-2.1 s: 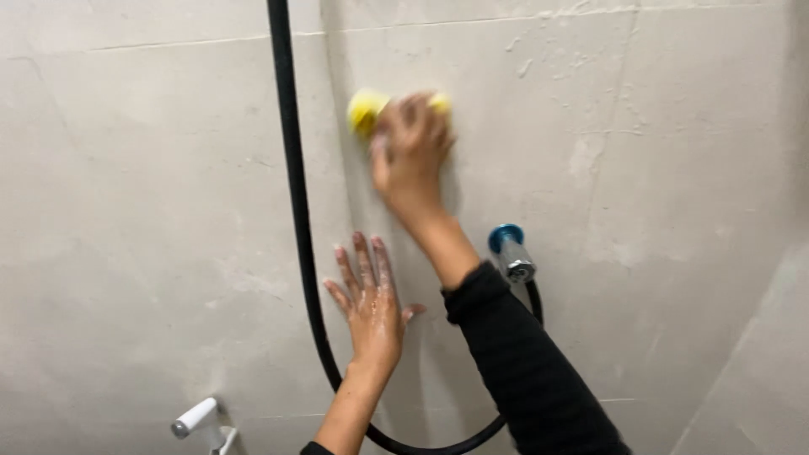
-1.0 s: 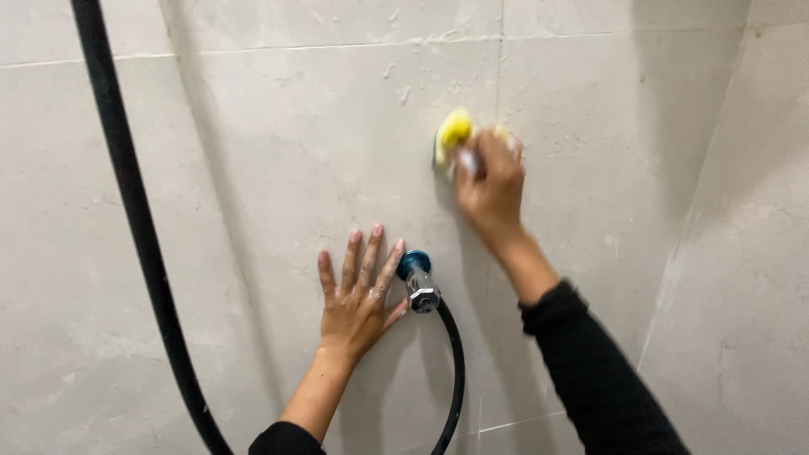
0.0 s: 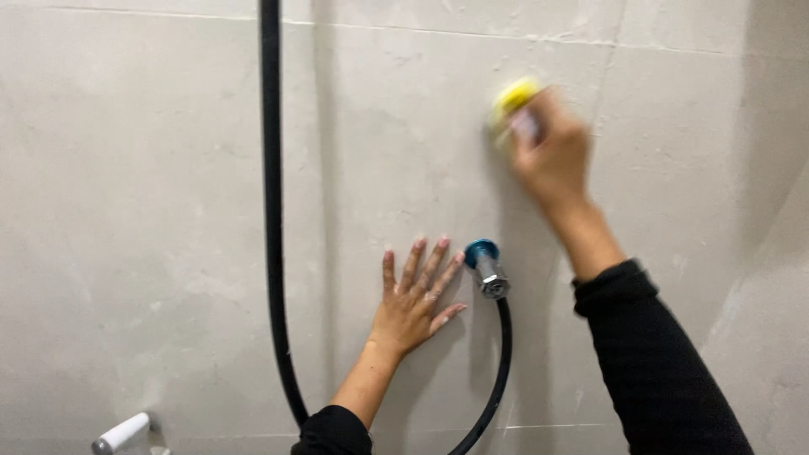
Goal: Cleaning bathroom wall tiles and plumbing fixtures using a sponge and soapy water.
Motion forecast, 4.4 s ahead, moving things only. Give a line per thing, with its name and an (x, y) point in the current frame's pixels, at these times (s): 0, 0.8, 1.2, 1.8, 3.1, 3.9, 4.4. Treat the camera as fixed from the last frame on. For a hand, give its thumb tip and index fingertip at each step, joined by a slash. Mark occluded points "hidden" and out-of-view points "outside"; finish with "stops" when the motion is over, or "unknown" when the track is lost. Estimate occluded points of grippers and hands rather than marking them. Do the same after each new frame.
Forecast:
yellow sponge with green scouring side: (523, 114) (372, 167) (343, 252) (293, 251) (237, 270) (212, 303) (168, 200)
left hand: (464, 311)/(462, 256) (411, 367)/(374, 319) (381, 415)/(361, 367) (285, 330)/(245, 289) (229, 295)/(246, 262) (208, 317)/(222, 295) (163, 225)/(182, 197)
right hand: (514, 120)/(513, 111) (358, 189)/(353, 176) (333, 268)/(331, 260) (294, 268)/(273, 258) (350, 301)/(322, 281) (348, 299)/(330, 279) (359, 304)/(346, 283)

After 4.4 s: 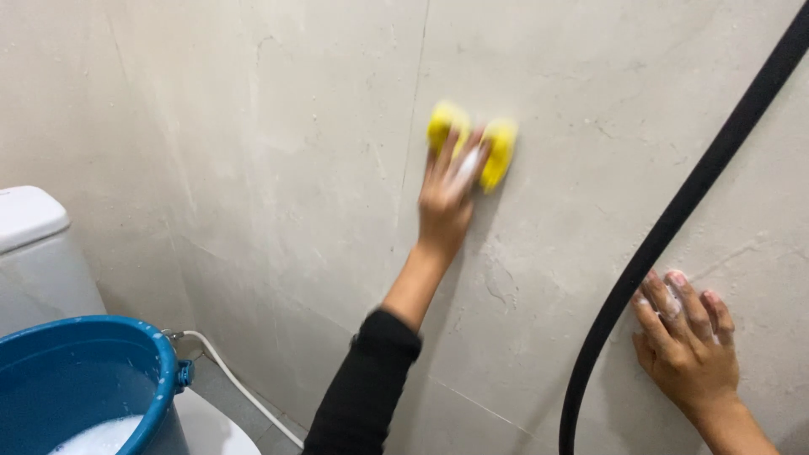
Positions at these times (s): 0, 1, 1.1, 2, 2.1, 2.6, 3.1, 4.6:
yellow sponge with green scouring side: (471, 145) (535, 256) (582, 258) (799, 370) (786, 349) outside outside outside
left hand: (456, 173)/(489, 145) (522, 288)/(557, 258) (558, 286)/(596, 258) (555, 273)/(577, 236) (576, 288)/(598, 250) outside outside outside
right hand: (649, 325)/(637, 291) (638, 322)/(622, 281) (628, 323)/(628, 292) (766, 399)/(784, 347) (758, 378)/(782, 323) outside outside outside

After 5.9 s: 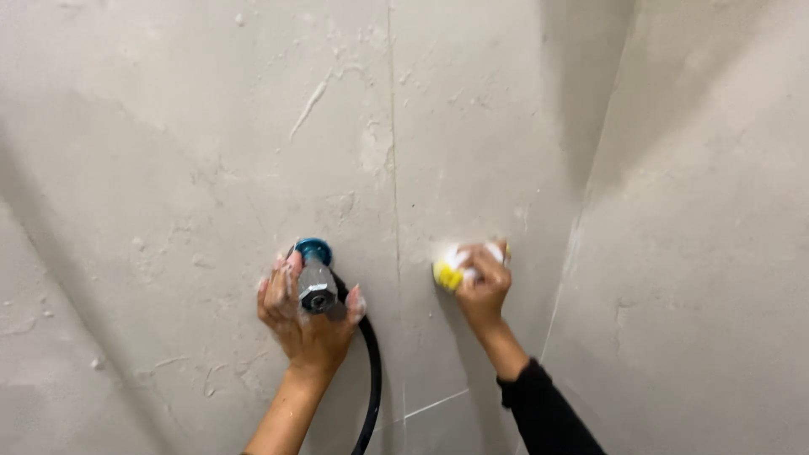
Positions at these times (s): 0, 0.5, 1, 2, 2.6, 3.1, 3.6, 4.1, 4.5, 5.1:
yellow sponge with green scouring side: (465, 265) (487, 229) (508, 166) (539, 202) (527, 206) (524, 268) (536, 297) (526, 317) (531, 264) (509, 252)
left hand: (355, 286)/(293, 264) (346, 246)/(291, 226) (443, 206)/(456, 162) (449, 222)/(462, 179) (441, 218)/(454, 177) (439, 221)/(449, 179) (461, 237)/(477, 202) (441, 319)/(457, 286) (441, 327)/(452, 294) (437, 325)/(450, 293)
right hand: (476, 273)/(463, 263) (499, 238)/(491, 234) (519, 177)/(514, 157) (547, 208)/(540, 195) (534, 212)/(531, 203) (516, 270)/(523, 263) (528, 304)/(528, 299) (521, 332)/(524, 320) (524, 278)/(527, 265) (512, 275)/(515, 256)

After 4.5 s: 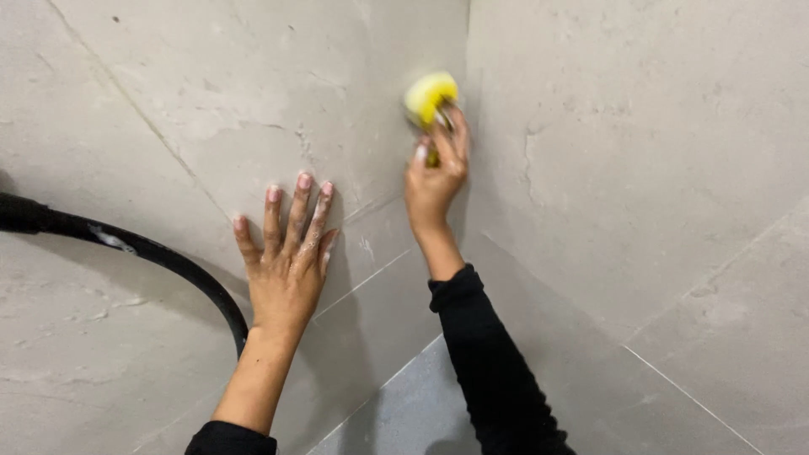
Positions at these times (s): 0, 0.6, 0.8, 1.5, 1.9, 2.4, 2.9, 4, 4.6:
yellow sponge with green scouring side: (432, 114) (400, 103) (388, 224) (342, 250) (369, 203) (357, 161) (327, 307) (15, 105) (200, 336)
left hand: (330, 230)/(328, 187) (325, 229)/(324, 188) (315, 233)/(312, 192) (327, 295)/(306, 262) (336, 316)/(309, 278) (312, 327)/(280, 297) (312, 337)/(286, 303) (282, 376)/(273, 342) (235, 392)/(196, 369)
right hand: (426, 137)/(427, 117) (411, 136)/(410, 108) (387, 239)/(378, 222) (344, 255)/(329, 251) (378, 215)/(363, 202) (369, 182)/(358, 168) (328, 320)/(313, 321) (76, 135)/outside (229, 345)/(186, 349)

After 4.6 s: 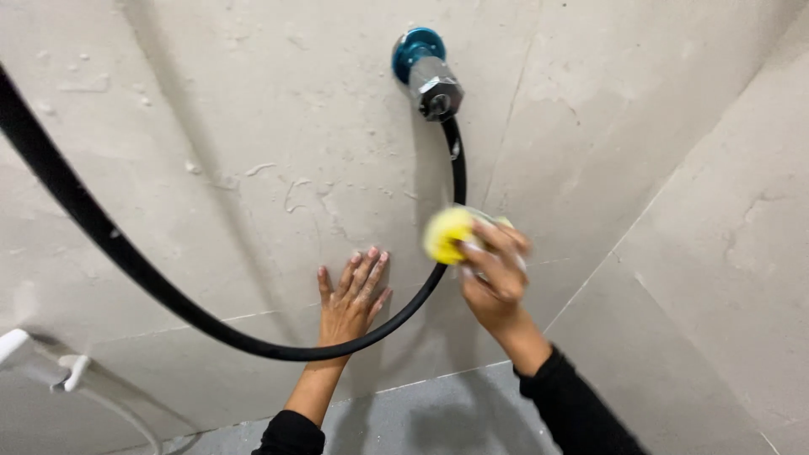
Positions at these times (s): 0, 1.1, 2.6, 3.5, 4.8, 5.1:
yellow sponge with green scouring side: (463, 235) (318, 273) (264, 190) (250, 182) (282, 246) (270, 241)
left hand: (389, 291)/(388, 257) (279, 313)/(250, 287) (259, 215)/(264, 197) (249, 199)/(241, 187) (279, 260)/(275, 249) (272, 262)/(266, 246)
right hand: (467, 253)/(460, 239) (331, 285)/(312, 283) (280, 219)/(258, 205) (290, 191)/(277, 184) (319, 252)/(304, 242) (301, 240)/(290, 237)

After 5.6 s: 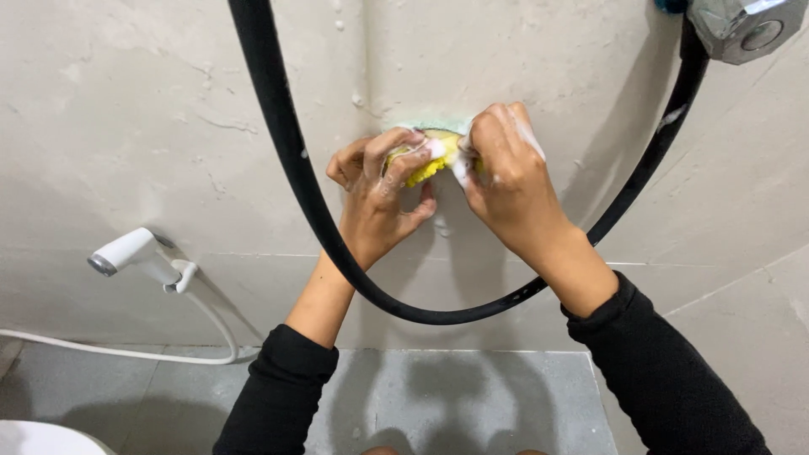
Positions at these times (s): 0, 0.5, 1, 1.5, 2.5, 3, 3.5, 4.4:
yellow sponge with green scouring side: (431, 153) (437, 183) (411, 169) (431, 238) (602, 249) (380, 206) (582, 240) (581, 237)
left hand: (432, 193)/(428, 160) (433, 221)/(431, 184) (383, 189)/(407, 173) (409, 259)/(418, 242) (569, 282)/(582, 267) (421, 247)/(404, 233) (545, 273)/(554, 262) (543, 275)/(549, 264)
right hand: (462, 159)/(471, 146) (467, 194)/(472, 185) (448, 175)/(447, 180) (576, 253)/(579, 241) (590, 268)/(600, 261) (379, 252)/(373, 214) (545, 254)/(579, 235) (555, 254)/(578, 232)

